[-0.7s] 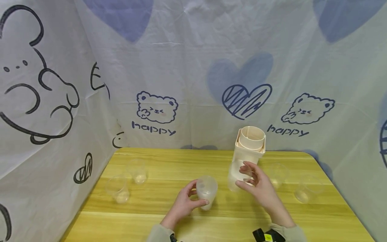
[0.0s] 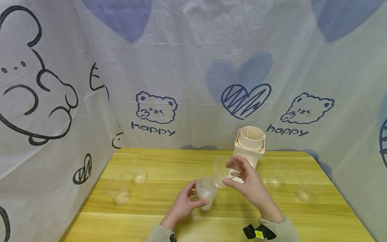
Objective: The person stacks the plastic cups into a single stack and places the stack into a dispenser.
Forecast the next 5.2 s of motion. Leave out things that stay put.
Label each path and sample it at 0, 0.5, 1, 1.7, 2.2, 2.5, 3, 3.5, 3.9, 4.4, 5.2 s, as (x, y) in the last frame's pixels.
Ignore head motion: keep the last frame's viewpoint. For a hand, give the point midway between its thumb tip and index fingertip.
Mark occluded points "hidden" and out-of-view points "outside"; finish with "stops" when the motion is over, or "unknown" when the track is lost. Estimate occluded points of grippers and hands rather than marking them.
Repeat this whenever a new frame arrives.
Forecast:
clear plastic cup: (224, 172) (216, 173) (210, 175) (207, 183) (207, 187) stops
right hand: (224, 166) (215, 167) (210, 167) (208, 174) (208, 178) (208, 180) (208, 181) (209, 181) (220, 181) (250, 171) (271, 162)

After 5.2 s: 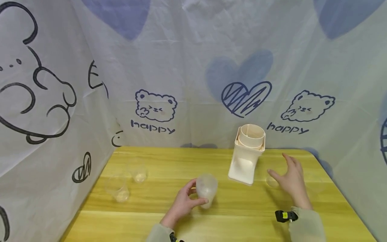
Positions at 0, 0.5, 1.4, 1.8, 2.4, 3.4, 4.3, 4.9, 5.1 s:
clear plastic cup: (276, 175) (276, 175) (275, 175) (274, 175) (269, 175) (248, 173) (228, 169) (217, 169) (215, 170)
right hand: (271, 160) (269, 158) (270, 163) (270, 164) (266, 164) (244, 163) (226, 163) (215, 163) (214, 164)

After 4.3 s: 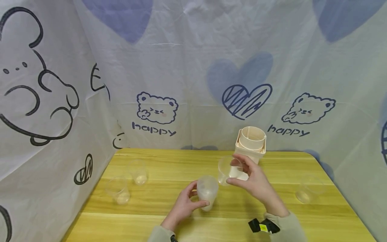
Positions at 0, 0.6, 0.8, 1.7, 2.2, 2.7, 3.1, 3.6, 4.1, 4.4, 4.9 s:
clear plastic cup: (229, 171) (218, 171) (216, 172) (209, 181) (208, 186) (208, 188) stops
right hand: (227, 165) (216, 165) (214, 166) (210, 173) (209, 177) (209, 180) (209, 180) (209, 180) (219, 179) (233, 179) (272, 167)

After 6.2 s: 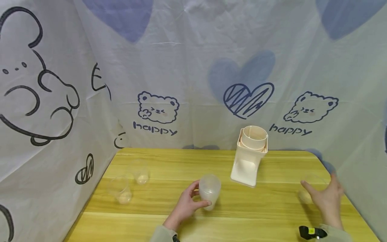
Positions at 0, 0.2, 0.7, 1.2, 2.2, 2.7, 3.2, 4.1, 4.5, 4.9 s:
clear plastic cup: (311, 190) (311, 189) (311, 190) (308, 189) (297, 179) (284, 173) (255, 172) (217, 171) (213, 174) (211, 180)
right hand: (311, 173) (310, 175) (310, 176) (307, 176) (292, 166) (283, 161) (249, 164) (218, 165) (214, 167) (211, 171)

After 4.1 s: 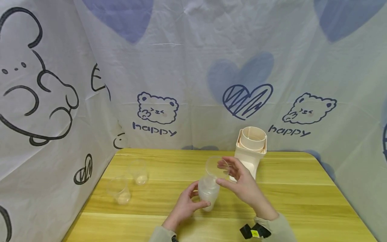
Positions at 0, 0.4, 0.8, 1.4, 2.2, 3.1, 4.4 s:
clear plastic cup: (216, 171) (212, 175) (210, 180) (209, 185) (209, 188) stops
left hand: (205, 188) (205, 188) (205, 187) (205, 187) (205, 187) (203, 187) (146, 175)
right hand: (217, 166) (213, 168) (210, 172) (209, 177) (209, 179) (208, 183) (209, 184)

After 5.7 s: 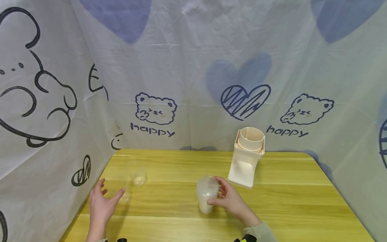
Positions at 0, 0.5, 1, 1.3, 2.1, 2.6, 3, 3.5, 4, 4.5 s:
clear plastic cup: (119, 190) (119, 190) (120, 190) (122, 190) (144, 180) (166, 171) (180, 167) (197, 169) (204, 173) (206, 175)
left hand: (116, 181) (117, 181) (120, 181) (122, 181) (147, 170) (166, 165) (177, 161) (193, 163) (200, 166) (201, 167)

